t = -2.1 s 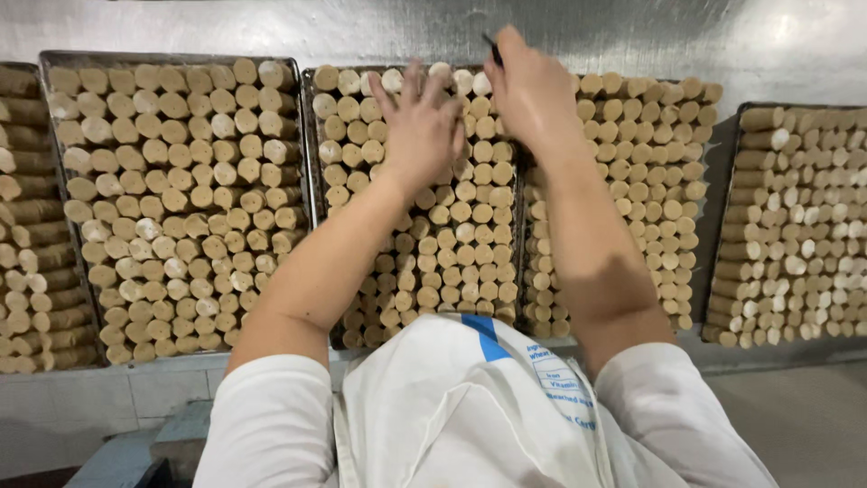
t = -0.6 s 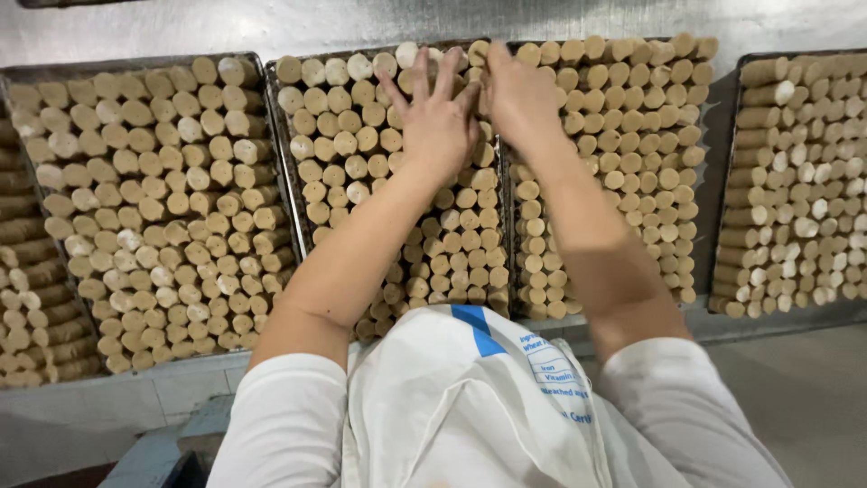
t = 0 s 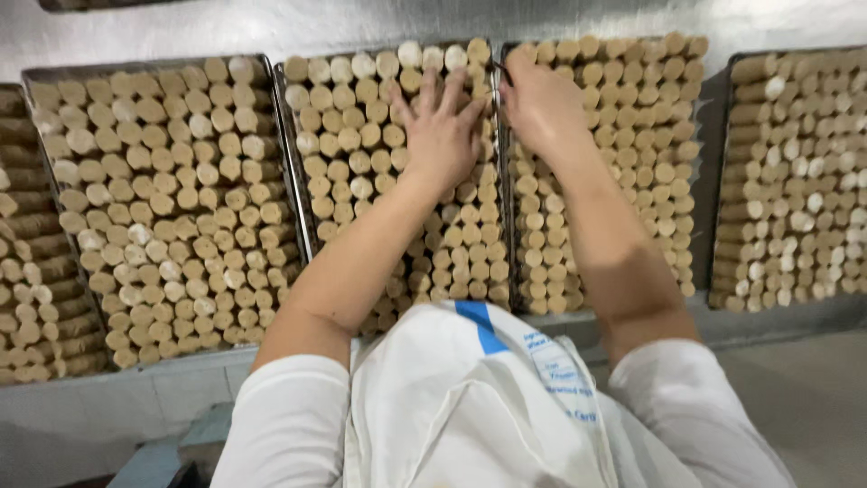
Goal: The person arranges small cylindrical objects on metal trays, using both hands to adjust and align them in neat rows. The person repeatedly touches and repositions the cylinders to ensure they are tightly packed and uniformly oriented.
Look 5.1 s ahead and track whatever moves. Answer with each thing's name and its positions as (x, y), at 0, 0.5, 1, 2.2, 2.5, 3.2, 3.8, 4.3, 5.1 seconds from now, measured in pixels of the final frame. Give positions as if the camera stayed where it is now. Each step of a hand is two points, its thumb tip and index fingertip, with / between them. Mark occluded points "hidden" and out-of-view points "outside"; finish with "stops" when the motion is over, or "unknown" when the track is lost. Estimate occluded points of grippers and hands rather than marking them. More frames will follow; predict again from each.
small black-handled knife: (501, 69) (512, 99) (524, 131) (512, 165) (507, 158) (495, 141) (491, 87) (488, 36) (528, 267)
left hand: (474, 135)/(481, 105) (472, 167)/(482, 139) (477, 167)/(487, 146) (479, 211)/(496, 181) (481, 210)/(495, 176) (464, 197)/(471, 172) (458, 155)/(462, 128) (453, 120)/(456, 88) (337, 250)/(338, 222)
right hand: (499, 81)/(512, 78) (497, 127)/(502, 124) (523, 140)/(539, 130) (515, 175)/(531, 155) (500, 172)/(511, 165) (486, 148)/(498, 142) (490, 119)/(494, 122) (479, 59)/(489, 41) (518, 264)/(522, 260)

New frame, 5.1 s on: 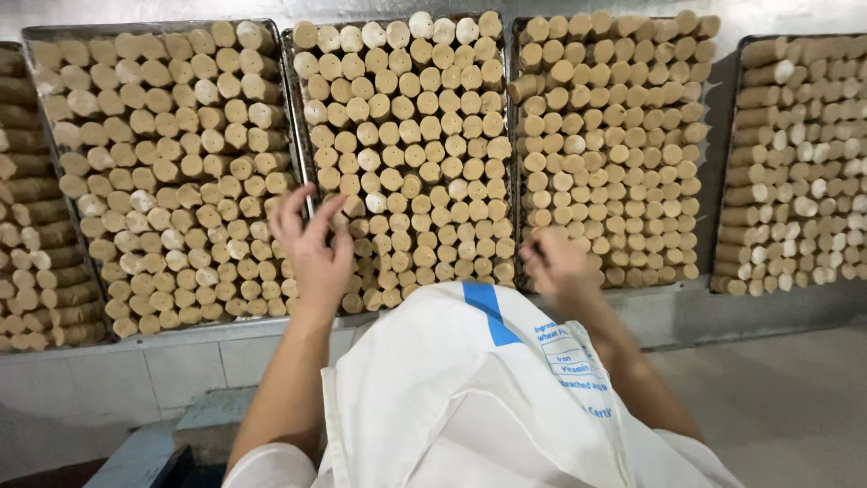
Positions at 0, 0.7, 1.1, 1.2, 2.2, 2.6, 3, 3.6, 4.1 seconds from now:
small black-handled knife: (532, 249) (512, 314) (540, 345) (571, 370) (595, 367) (527, 287) (499, 265) (501, 240) (503, 220)
left hand: (338, 228)/(340, 198) (405, 270)/(365, 224) (421, 284)/(379, 238) (452, 292)/(417, 246) (483, 291)/(481, 283) (485, 279)/(479, 271) (487, 277)/(483, 261) (488, 271)/(489, 257) (482, 251)/(488, 231)
right hand: (522, 246)/(526, 242) (501, 317)/(509, 309) (537, 356)/(543, 344) (560, 375)/(565, 364) (594, 373)/(596, 358) (526, 294)/(538, 285) (500, 271)/(515, 261) (512, 246)/(524, 238) (506, 223)/(516, 212)

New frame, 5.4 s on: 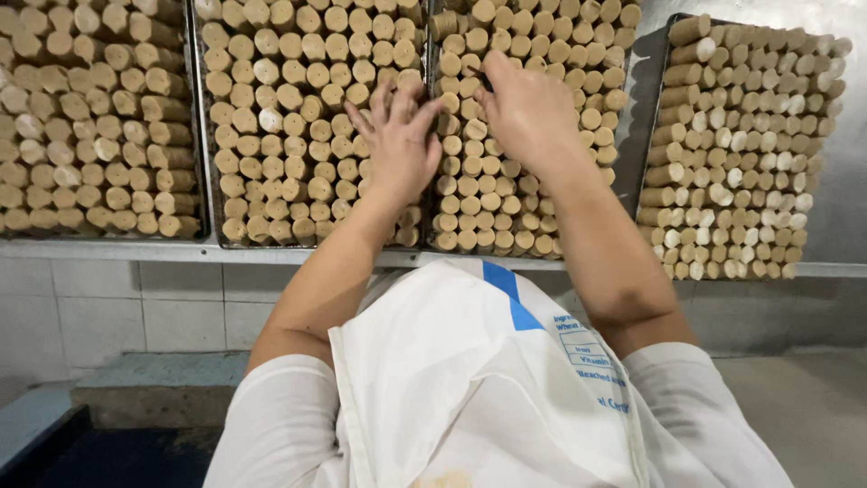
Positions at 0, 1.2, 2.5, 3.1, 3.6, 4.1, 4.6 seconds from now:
small black-handled knife: (482, 80) (472, 78) (510, 108) (468, 131) (468, 139) (463, 157) (471, 177)
left hand: (434, 141)/(444, 114) (433, 137)/(446, 110) (460, 149)/(474, 119) (444, 162)/(453, 136) (442, 180)/(454, 155) (438, 197)/(457, 171) (439, 215)/(454, 193)
right hand: (476, 97)/(494, 88) (471, 100)/(483, 91) (498, 116)/(514, 111) (477, 129)/(488, 116) (476, 142)/(488, 132) (465, 161)/(478, 154) (469, 186)/(482, 179)

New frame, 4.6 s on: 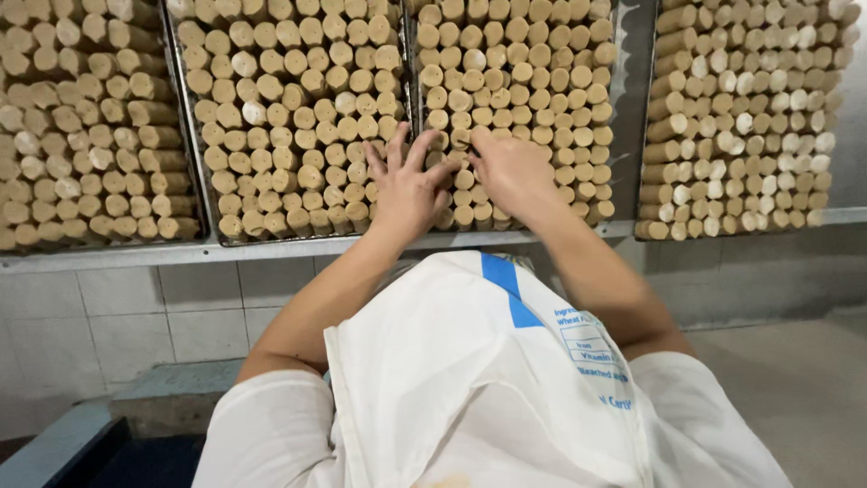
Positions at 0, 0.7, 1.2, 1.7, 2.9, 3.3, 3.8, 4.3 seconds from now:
small black-handled knife: (470, 150) (464, 184) (471, 204) (477, 204) (495, 129) (493, 109) (490, 84) (506, 61)
left hand: (441, 193)/(455, 169) (447, 220)/(457, 204) (441, 240)/(460, 227) (454, 237)/(477, 219) (470, 185)/(477, 159) (469, 166)/(474, 132) (473, 140)/(480, 111) (485, 124)/(494, 94)
right hand: (468, 160)/(481, 152) (469, 195)/(481, 186) (471, 215)/(482, 204) (486, 208)/(495, 198) (492, 137)/(503, 130) (490, 114)/(501, 102) (491, 91)/(500, 74) (512, 71)/(524, 62)

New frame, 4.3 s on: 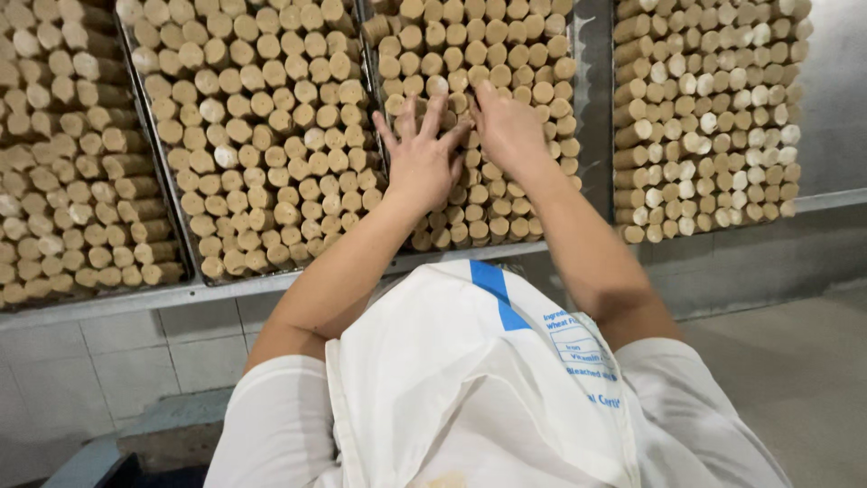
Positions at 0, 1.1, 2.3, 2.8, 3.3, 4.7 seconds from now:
small black-handled knife: (474, 100) (487, 171) (487, 223) (491, 225) (495, 222) (503, 164)
left hand: (460, 160)/(467, 130) (449, 219)/(463, 197) (463, 259)/(478, 241) (460, 272)/(482, 257) (469, 263)/(496, 244) (472, 220)/(482, 192)
right hand: (481, 109)/(493, 100) (487, 182)/(502, 179) (480, 223)/(493, 214) (489, 235)/(497, 226) (507, 228)/(515, 218) (494, 169)/(509, 164)

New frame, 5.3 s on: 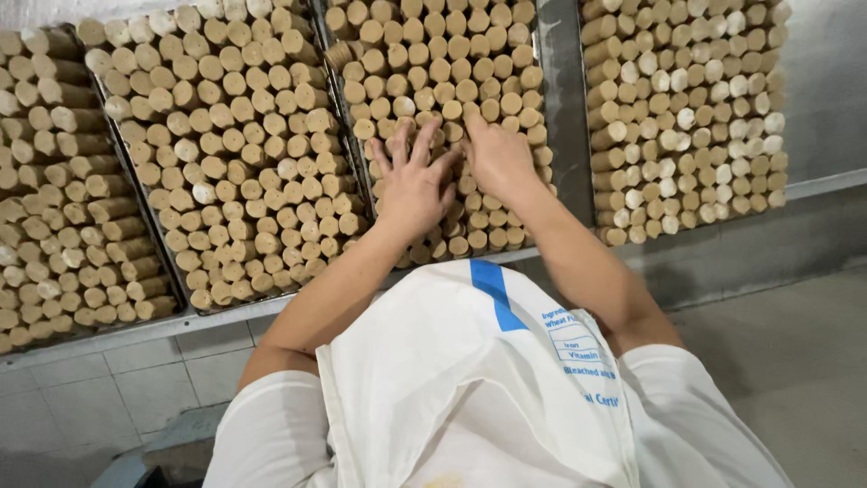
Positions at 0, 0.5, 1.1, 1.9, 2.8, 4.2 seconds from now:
small black-handled knife: (466, 137) (458, 116) (465, 92) (474, 131) (509, 158) (540, 213)
left hand: (453, 189)/(457, 156) (440, 162)/(446, 133) (434, 153)/(440, 117) (448, 173)/(460, 144) (466, 207)/(479, 180) (489, 247)/(510, 228)
right hand: (473, 137)/(488, 128) (457, 115)/(468, 104) (461, 104)/(474, 100) (473, 140)/(484, 130) (498, 168)/(512, 163) (538, 217)/(551, 217)

